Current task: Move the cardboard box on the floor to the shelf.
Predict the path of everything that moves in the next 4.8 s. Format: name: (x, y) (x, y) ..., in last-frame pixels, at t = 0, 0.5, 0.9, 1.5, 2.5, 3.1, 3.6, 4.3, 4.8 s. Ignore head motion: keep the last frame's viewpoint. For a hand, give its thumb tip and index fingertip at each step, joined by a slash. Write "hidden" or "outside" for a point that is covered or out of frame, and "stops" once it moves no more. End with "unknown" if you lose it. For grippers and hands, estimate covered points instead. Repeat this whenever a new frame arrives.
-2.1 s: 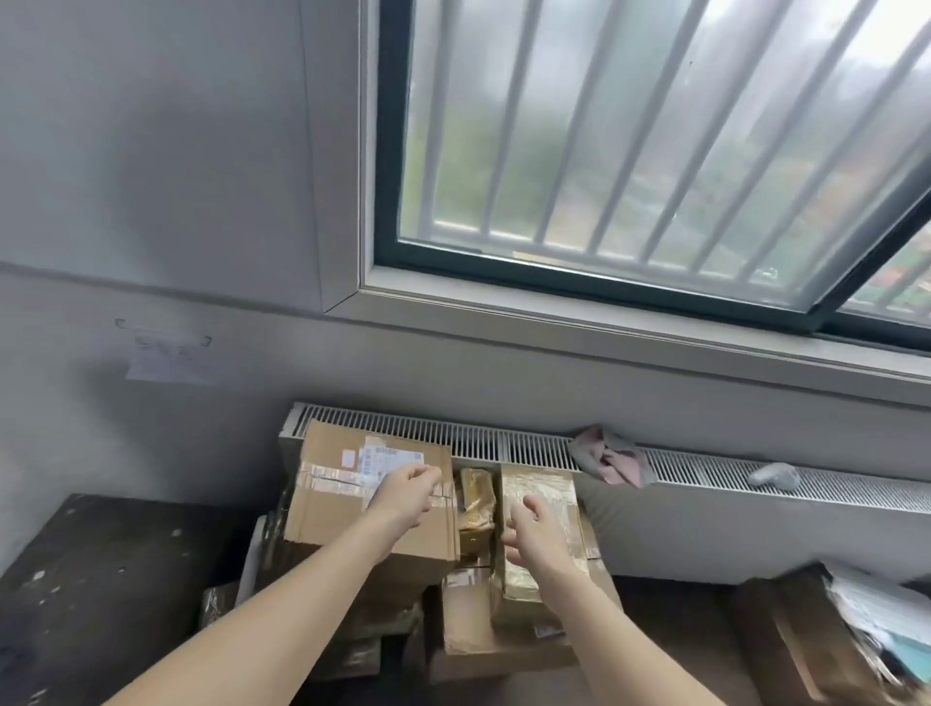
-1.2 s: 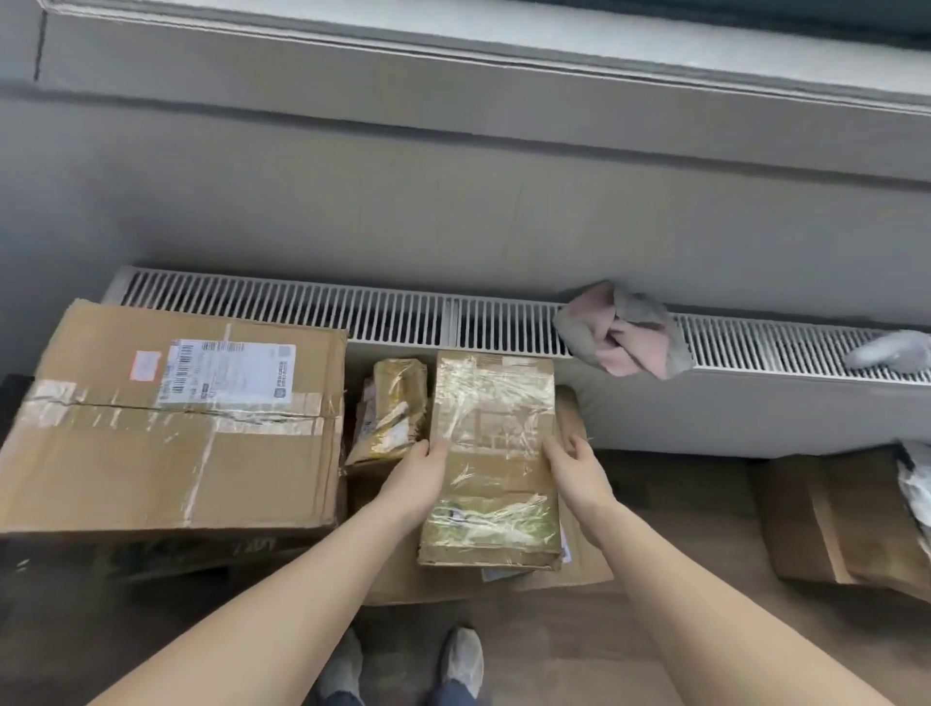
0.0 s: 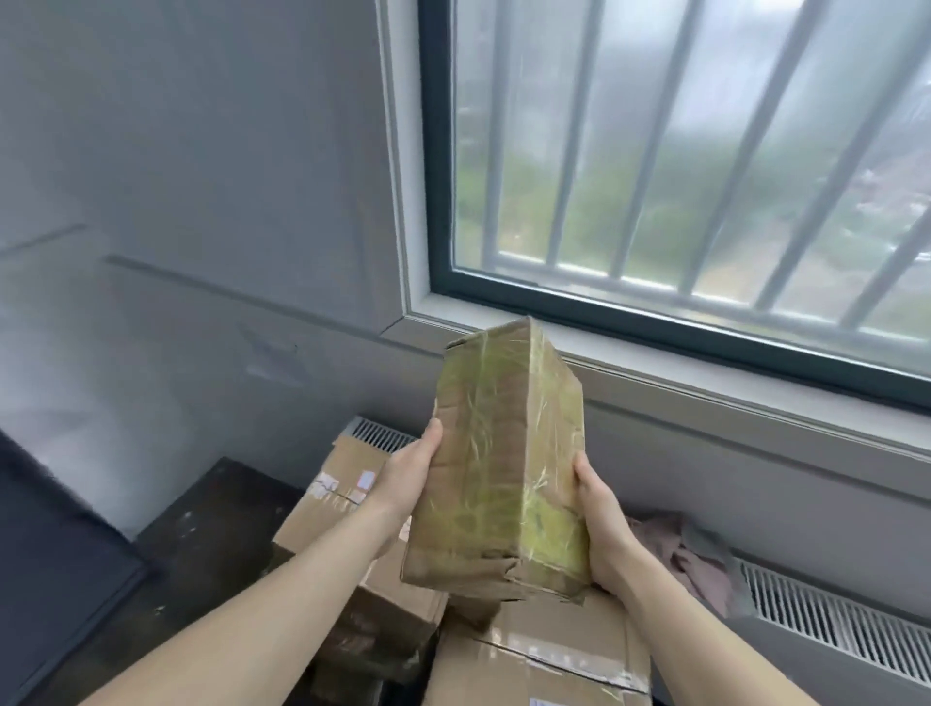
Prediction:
long cardboard box wrapped in yellow tape: (502, 463) (143, 472) outside hidden hidden hidden hidden hidden hidden
left hand: (444, 417)/(462, 442) (6, 488)/(40, 490) outside unknown
right hand: (573, 454)/(534, 470) (208, 392)/(191, 425) outside unknown

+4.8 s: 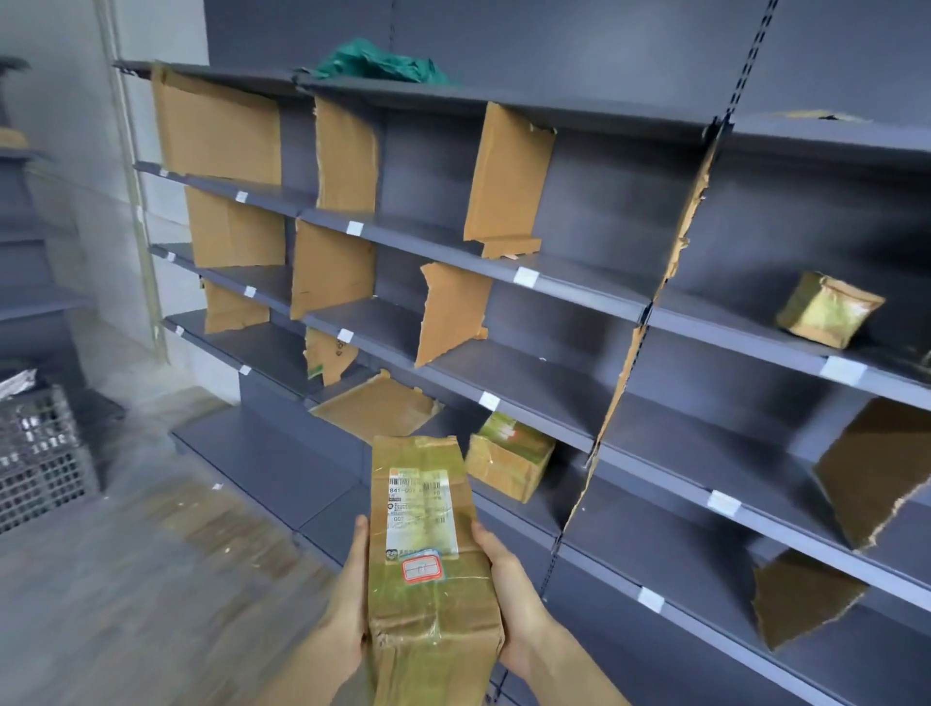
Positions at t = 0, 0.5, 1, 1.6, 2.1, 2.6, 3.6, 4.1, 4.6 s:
long cardboard box wrapped in yellow tape: (428, 560) (369, 441) (336, 406) (318, 379) (352, 372) (318, 349) (147, 288) (80, 270) (46, 262)
left hand: (364, 515)/(414, 539) (316, 415)/(355, 431) (292, 381)/(327, 400) (284, 358)/(309, 369) (325, 335)/(350, 361) (290, 320)/(300, 330) (112, 263)/(142, 270) (48, 249)/(74, 254) (14, 236)/(45, 247)
right hand: (473, 526)/(430, 551) (401, 412)/(371, 432) (362, 380)/(336, 397) (341, 365)/(317, 378) (379, 350)/(356, 360) (346, 328)/(327, 338) (167, 262)/(154, 278) (103, 250)/(87, 263) (69, 243)/(57, 258)

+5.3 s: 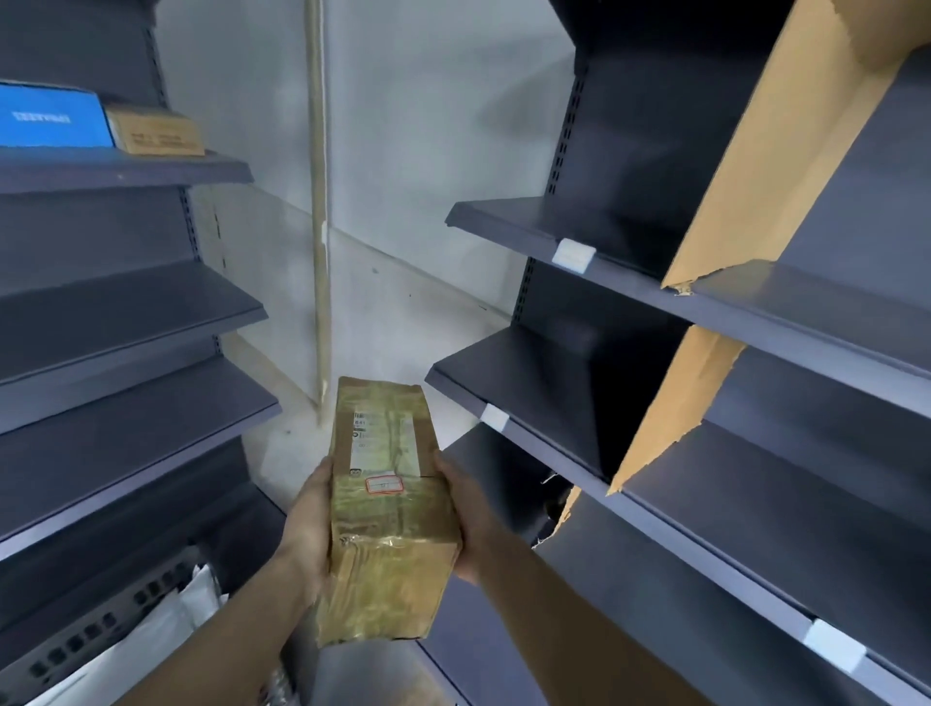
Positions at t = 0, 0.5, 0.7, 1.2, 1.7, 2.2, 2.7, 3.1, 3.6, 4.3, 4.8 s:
long cardboard box wrapped in yellow tape: (388, 505) (391, 495) (395, 506) (412, 522) (411, 519) (427, 491) (465, 401) (515, 379) (559, 365) (556, 356) (553, 356)
left hand: (347, 456)/(390, 471) (369, 434)/(384, 460) (374, 442)/(390, 471) (402, 454)/(409, 486) (400, 449)/(413, 480) (412, 419)/(430, 451) (446, 337)/(465, 367) (487, 324)/(509, 353) (529, 307)/(527, 331) (519, 306)/(529, 334) (524, 414)/(532, 423)
right hand: (422, 459)/(386, 475) (437, 467)/(400, 472) (441, 483)/(404, 482) (458, 494)/(423, 494) (455, 490)/(421, 489) (470, 461)/(433, 460) (514, 376)/(470, 381) (563, 360)/(524, 359) (603, 327)/(591, 349) (613, 335)/(581, 349) (553, 412)/(544, 415)

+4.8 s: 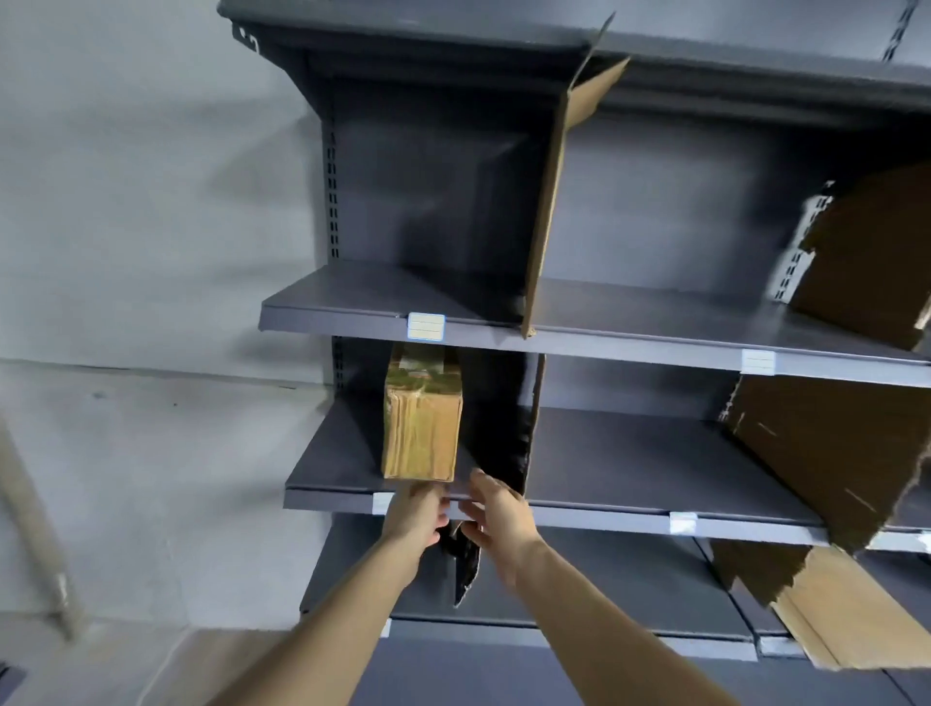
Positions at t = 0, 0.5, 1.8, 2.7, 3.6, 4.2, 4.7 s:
left hand: (441, 492)/(455, 498) (813, 626)/(823, 633) unknown
right hand: (472, 478)/(460, 483) (890, 646)/(862, 647) unknown

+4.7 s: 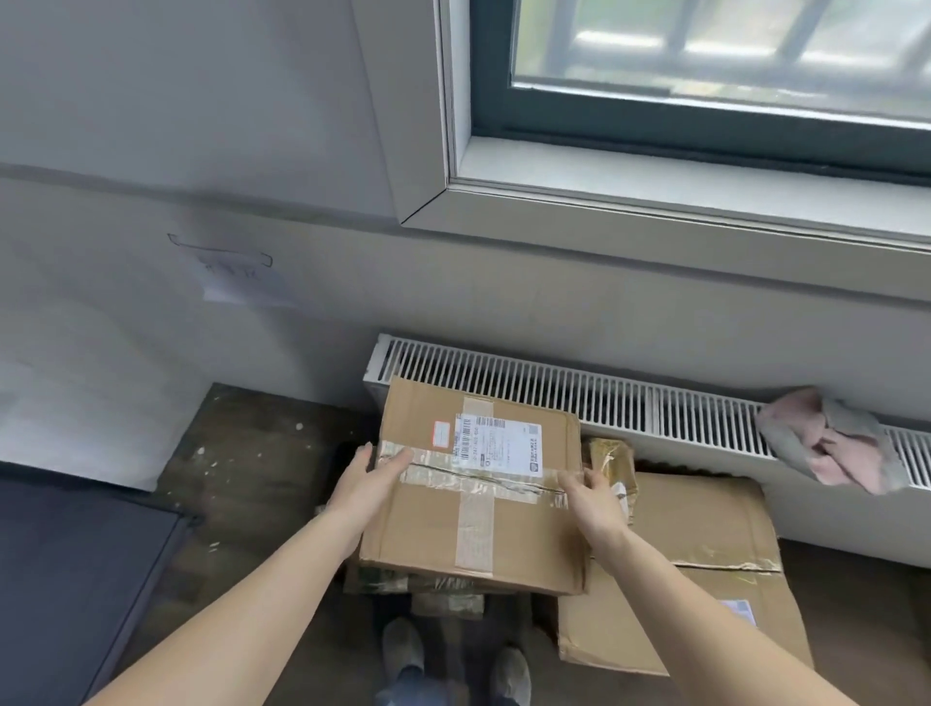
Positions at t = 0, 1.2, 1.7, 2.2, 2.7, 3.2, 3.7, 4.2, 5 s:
flat brown cardboard box labeled 0448: (477, 485) (401, 442) (186, 546) outside hidden hidden hidden hidden hidden
left hand: (413, 446)/(375, 440) (330, 243)/(370, 213) outside unknown
right hand: (561, 473)/(580, 472) (506, 355)/(493, 310) (331, 408)/(314, 410) unknown

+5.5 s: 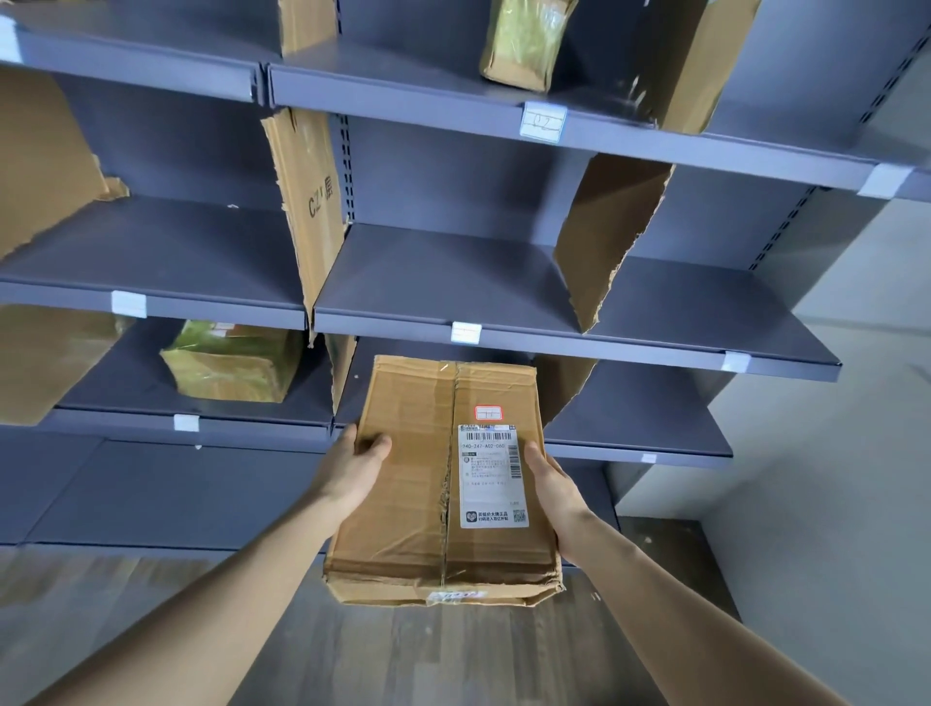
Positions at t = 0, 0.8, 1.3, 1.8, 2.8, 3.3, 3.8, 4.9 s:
flat brown cardboard box labeled 0448: (448, 477) (466, 321) (464, 255) (471, 245) (465, 234) (458, 245) hidden hidden
left hand: (388, 434)/(370, 425) (375, 266)/(365, 264) (398, 205)/(392, 227) (414, 209)/(403, 208) (422, 209)/(394, 187) (537, 351)/(540, 343) (785, 618)/(795, 622) outside
right hand: (526, 438)/(516, 458) (563, 273)/(547, 306) (549, 238)/(524, 258) (533, 223)/(515, 235) (530, 220)/(544, 228) (613, 394)/(613, 387) outside outside

